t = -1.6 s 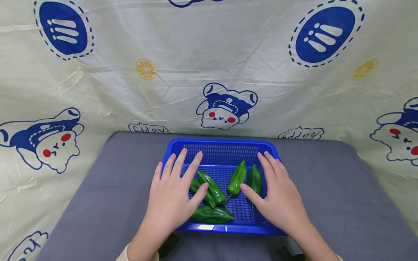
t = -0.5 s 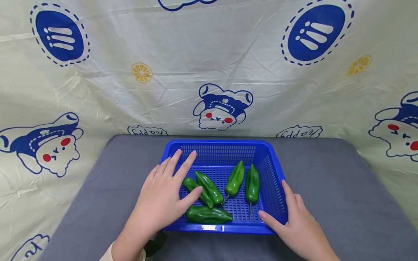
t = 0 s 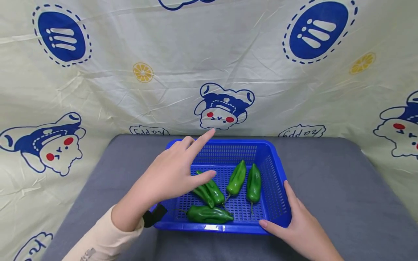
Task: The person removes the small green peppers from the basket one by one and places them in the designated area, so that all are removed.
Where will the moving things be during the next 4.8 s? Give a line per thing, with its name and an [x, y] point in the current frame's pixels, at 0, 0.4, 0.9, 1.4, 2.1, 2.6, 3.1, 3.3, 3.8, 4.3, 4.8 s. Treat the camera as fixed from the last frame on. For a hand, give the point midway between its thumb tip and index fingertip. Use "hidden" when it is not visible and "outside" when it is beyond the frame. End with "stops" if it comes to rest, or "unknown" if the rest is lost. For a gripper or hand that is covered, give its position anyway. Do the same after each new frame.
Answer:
dark green pepper: [214, 191] [214, 191] [214, 191] [214, 191] [217, 190] [219, 190] [221, 189] [219, 186] [203, 183] [181, 173] [115, 176]
left hand: [223, 152] [228, 157] [233, 171] [232, 185] [226, 191] [230, 191] [232, 189] [230, 188] [223, 185] [202, 177] [137, 171]

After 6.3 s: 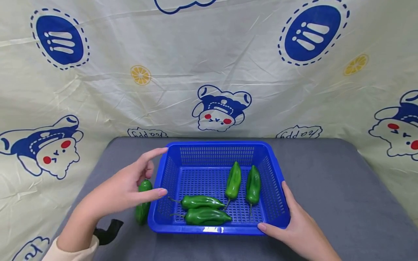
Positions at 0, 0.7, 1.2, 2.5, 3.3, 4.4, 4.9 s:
large dark green pepper: [207, 216] [207, 216] [207, 216] [206, 217] [205, 197] [102, 174] [91, 190]
left hand: [177, 171] [228, 206] [231, 220] [211, 223] [223, 201] [134, 163] [119, 182]

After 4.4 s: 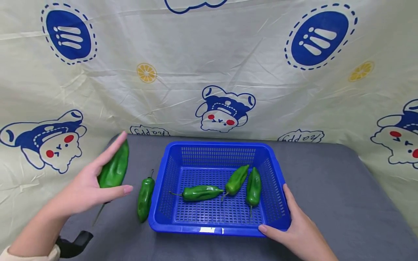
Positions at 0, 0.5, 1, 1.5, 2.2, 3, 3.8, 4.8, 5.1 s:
large dark green pepper: [114, 168] [97, 185] [117, 192] [131, 195] stops
left hand: [139, 160] [121, 179] [138, 188] [152, 190] [144, 171] [246, 169] [248, 199] [257, 190] [255, 189]

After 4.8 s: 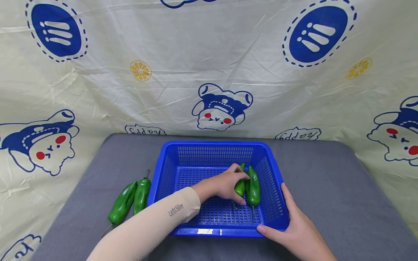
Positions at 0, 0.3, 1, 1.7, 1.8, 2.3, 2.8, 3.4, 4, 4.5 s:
light green pepper: [240, 183] [240, 182] [242, 182] [240, 180] [236, 178] [210, 164] [138, 153] [109, 196] [132, 210] [136, 211]
left hand: [255, 189] [254, 188] [254, 187] [253, 184] [250, 182] [231, 166] [159, 153] [134, 187] [153, 203] [159, 209]

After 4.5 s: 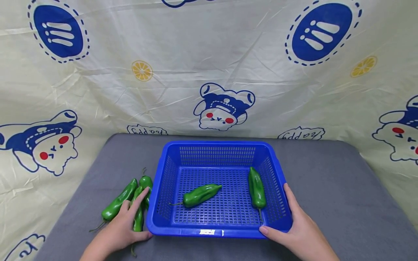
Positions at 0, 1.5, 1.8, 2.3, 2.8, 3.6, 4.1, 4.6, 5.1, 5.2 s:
light green pepper: [138, 211] [131, 198] stops
slender green pepper: [201, 194] [204, 193] [203, 192] [201, 186] [199, 187] [198, 183] [200, 179] [193, 172] [166, 169] [157, 169]
left hand: [161, 209] [216, 206] [211, 209] [212, 203] [213, 202] [214, 196] [216, 190] [211, 181] [184, 177] [176, 177]

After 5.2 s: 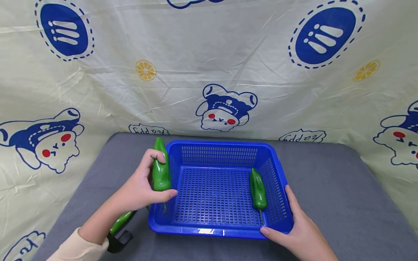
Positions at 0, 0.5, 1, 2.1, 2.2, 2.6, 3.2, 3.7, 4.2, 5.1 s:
slender green pepper: [161, 169] [128, 184] [125, 210] [139, 228] [138, 229] [139, 241] stops
left hand: [178, 176] [146, 190] [144, 213] [159, 233] [159, 231] [166, 189] [237, 177] [244, 179] [248, 178] [265, 180]

